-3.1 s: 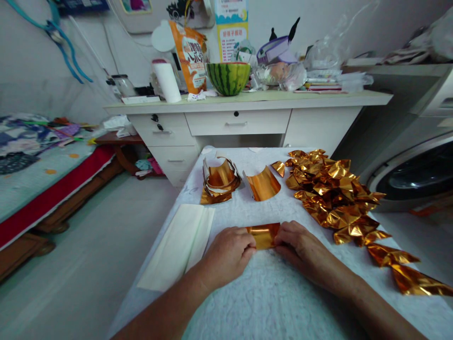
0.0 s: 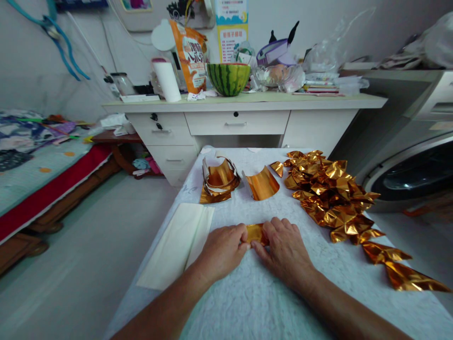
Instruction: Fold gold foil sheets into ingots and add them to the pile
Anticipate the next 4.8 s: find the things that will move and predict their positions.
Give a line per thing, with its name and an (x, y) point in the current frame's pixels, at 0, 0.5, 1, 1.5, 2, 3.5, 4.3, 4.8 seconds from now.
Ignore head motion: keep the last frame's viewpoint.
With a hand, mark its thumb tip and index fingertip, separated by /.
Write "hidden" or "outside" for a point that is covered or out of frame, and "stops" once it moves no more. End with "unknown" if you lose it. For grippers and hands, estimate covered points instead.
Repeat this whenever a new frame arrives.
gold foil sheet with white back: (258, 235) (260, 235) (261, 234) (261, 235) (259, 235) (263, 229) (267, 219) (263, 227)
left hand: (246, 245)/(244, 245) (245, 245)/(244, 247) (244, 246)/(242, 248) (241, 247)/(240, 250) (240, 243)/(241, 227) (246, 229)/(244, 231) (251, 234)/(258, 222) (265, 243)/(267, 223)
right hand: (254, 240)/(264, 237) (265, 239)/(269, 234) (282, 237)/(278, 223) (284, 234)/(281, 219) (276, 236)/(274, 222) (282, 229)/(283, 235) (283, 218)/(287, 228) (276, 234)/(265, 224)

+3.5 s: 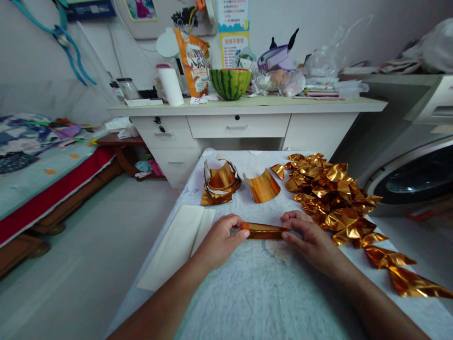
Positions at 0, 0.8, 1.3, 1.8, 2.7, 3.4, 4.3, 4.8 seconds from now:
gold foil sheet with white back: (264, 231) (268, 221) (264, 230) (255, 222) (263, 239) (266, 244) (267, 242) (267, 236)
left hand: (247, 231)/(245, 234) (252, 236)/(259, 224) (266, 245)/(268, 226) (249, 227)/(245, 233) (245, 229)/(239, 213) (248, 244)/(265, 244) (267, 268)/(267, 248) (259, 243)/(259, 254)
right hand: (283, 232)/(284, 237) (283, 220)/(288, 230) (277, 237)/(266, 226) (271, 255)/(255, 237) (277, 227)/(285, 226) (283, 236)/(273, 238) (286, 254)/(276, 246) (280, 238)/(283, 253)

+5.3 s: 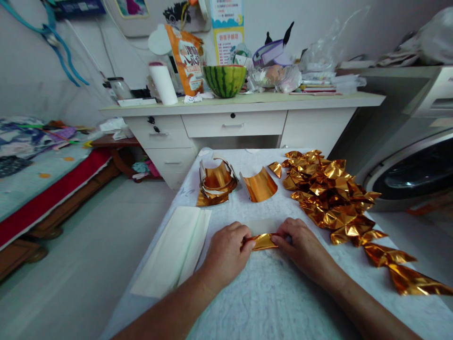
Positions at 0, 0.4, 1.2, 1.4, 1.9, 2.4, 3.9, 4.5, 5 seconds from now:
left hand: (250, 242)/(250, 246) (249, 242)/(251, 245) (249, 243)/(253, 245) (249, 243)/(251, 246) (247, 240)/(248, 245) (246, 237)/(248, 243) (247, 237)/(247, 242) (255, 240)/(263, 241) (261, 245)/(264, 244)
right hand: (273, 236)/(278, 244) (273, 236)/(277, 230) (277, 235)/(274, 232) (277, 234)/(274, 231) (277, 234)/(275, 231) (276, 233)/(276, 231) (276, 232)/(276, 232) (275, 231)/(276, 230) (288, 226)/(284, 226)

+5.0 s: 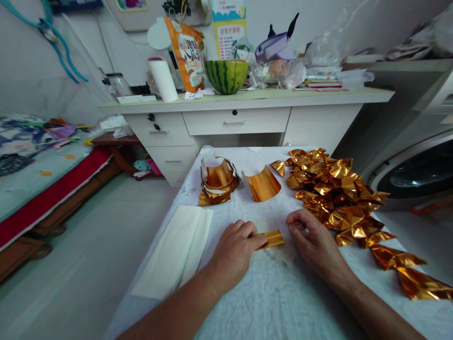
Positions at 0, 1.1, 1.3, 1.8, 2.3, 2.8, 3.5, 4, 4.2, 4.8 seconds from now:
left hand: (264, 246)/(267, 244) (255, 246)/(254, 232) (251, 246)/(250, 231) (244, 249)/(250, 232) (241, 248)/(249, 232) (242, 248)/(251, 223) (254, 242)/(248, 243) (255, 245)/(252, 219) (254, 247)/(252, 229) (257, 237)/(258, 227)
right hand: (292, 226)/(287, 226) (262, 242)/(269, 243) (258, 244)/(268, 241) (272, 241)/(276, 236) (287, 235)/(284, 227) (283, 233)/(282, 235) (279, 237)/(283, 240) (278, 239)/(283, 244) (279, 239)/(282, 242) (276, 243)/(274, 244)

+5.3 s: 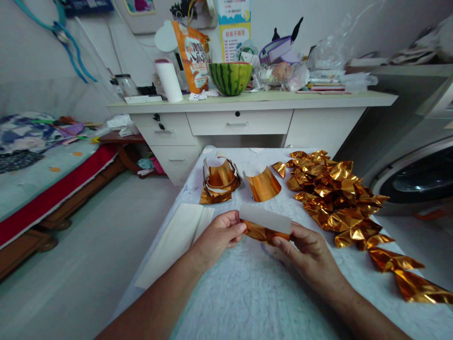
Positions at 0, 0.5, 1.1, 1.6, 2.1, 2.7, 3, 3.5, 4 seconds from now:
gold foil sheet with white back: (265, 227) (261, 224) (259, 226) (258, 231) (258, 230) (263, 232) (263, 233) (264, 233) (263, 238)
left hand: (248, 226)/(250, 223) (242, 219)/(240, 212) (247, 218)/(245, 222) (241, 215)/(239, 216) (236, 217)/(238, 209) (258, 249)/(265, 246) stops
right hand: (274, 239)/(269, 240) (277, 230)/(274, 245) (276, 229)/(281, 241) (268, 241)/(275, 249) (268, 241)/(276, 249) (272, 238)/(282, 251) (273, 237)/(283, 249) (273, 237)/(283, 249) (278, 239)/(275, 234)

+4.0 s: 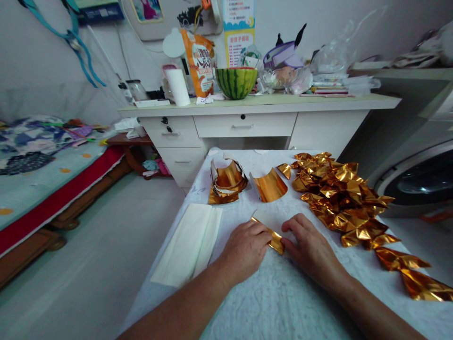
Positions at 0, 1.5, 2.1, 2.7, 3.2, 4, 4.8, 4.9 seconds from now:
right hand: (285, 238)/(282, 233) (288, 254)/(275, 248) (279, 245)/(279, 248) (279, 241)/(282, 247) (282, 239)/(284, 246) (279, 237)/(282, 244) stops

